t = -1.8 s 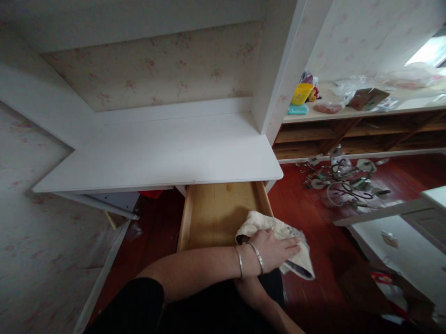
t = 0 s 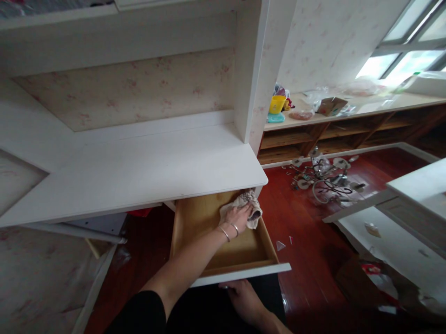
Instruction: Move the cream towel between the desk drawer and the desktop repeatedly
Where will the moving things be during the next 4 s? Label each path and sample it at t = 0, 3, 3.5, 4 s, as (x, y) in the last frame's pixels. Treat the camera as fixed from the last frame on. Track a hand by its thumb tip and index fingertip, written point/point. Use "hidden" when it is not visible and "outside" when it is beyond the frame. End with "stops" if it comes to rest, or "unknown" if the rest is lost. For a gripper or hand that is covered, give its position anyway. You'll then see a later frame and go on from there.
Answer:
cream patterned towel: (242, 210) (209, 200) (249, 200) hidden
wooden drawer with white front: (223, 241) (213, 197) stops
left hand: (245, 219)/(257, 208) (205, 194)/(204, 193) (243, 194)/(242, 195) unknown
right hand: (231, 290)/(217, 289) (247, 164)/(252, 161) stops

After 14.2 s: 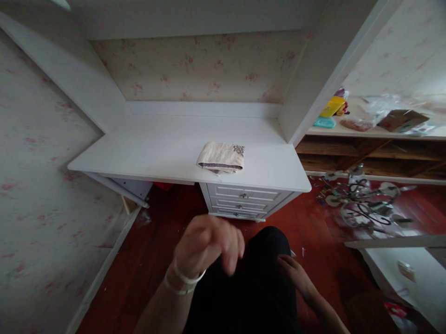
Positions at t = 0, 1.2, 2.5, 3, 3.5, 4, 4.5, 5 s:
cream patterned towel: (222, 157) (222, 157) (222, 157) (222, 157) (222, 156) (229, 161) (232, 228) (229, 218)
wooden drawer with white front: (245, 196) (243, 193) (249, 198) (249, 216) (246, 234) (249, 230) stops
left hand: (234, 207)/(240, 209) (246, 204)/(250, 195) (249, 207)/(248, 209) (249, 252)/(252, 248) (253, 293)/(257, 275) (251, 304)/(259, 289) (218, 253)/(219, 261) (216, 254)/(219, 259)
right hand: (278, 259)/(276, 259) (235, 234)/(231, 209) (286, 235)/(286, 233) (238, 174)/(236, 169) (206, 171)/(212, 156) (226, 167)/(221, 159) (231, 239)/(217, 227) (219, 234)/(210, 218)

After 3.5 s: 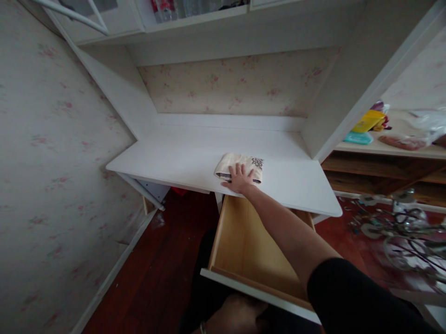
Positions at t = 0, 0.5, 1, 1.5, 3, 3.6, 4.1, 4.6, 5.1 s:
cream patterned towel: (240, 168) (247, 174) (246, 246) (242, 234) (281, 253) (261, 239) (244, 227) (253, 210) (279, 222)
left hand: (268, 328)/(273, 306) outside/(275, 325) (230, 272)/(231, 280) stops
right hand: (222, 181)/(229, 167) (243, 180)/(238, 171) (245, 257)/(230, 242) (231, 249)/(223, 231) (286, 270)/(266, 252) unknown

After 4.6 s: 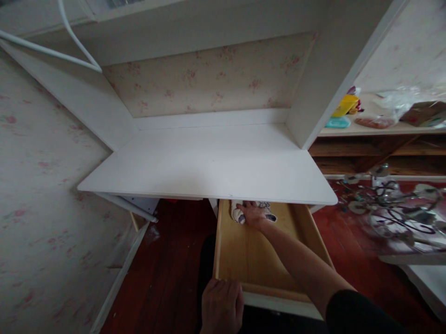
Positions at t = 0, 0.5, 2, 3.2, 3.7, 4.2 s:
cream patterned towel: (251, 211) (278, 219) (246, 212) (245, 238) (229, 251) (230, 222)
left hand: (234, 288)/(239, 293) (236, 288)/(239, 295) (235, 288)/(238, 294) (236, 291)/(238, 299) (219, 287)/(224, 298) (227, 283)/(230, 290)
right hand: (248, 214)/(238, 207) (278, 230)/(268, 216) (240, 215)/(235, 209) (245, 241)/(241, 230) (221, 251)/(222, 252) (227, 219)/(228, 217)

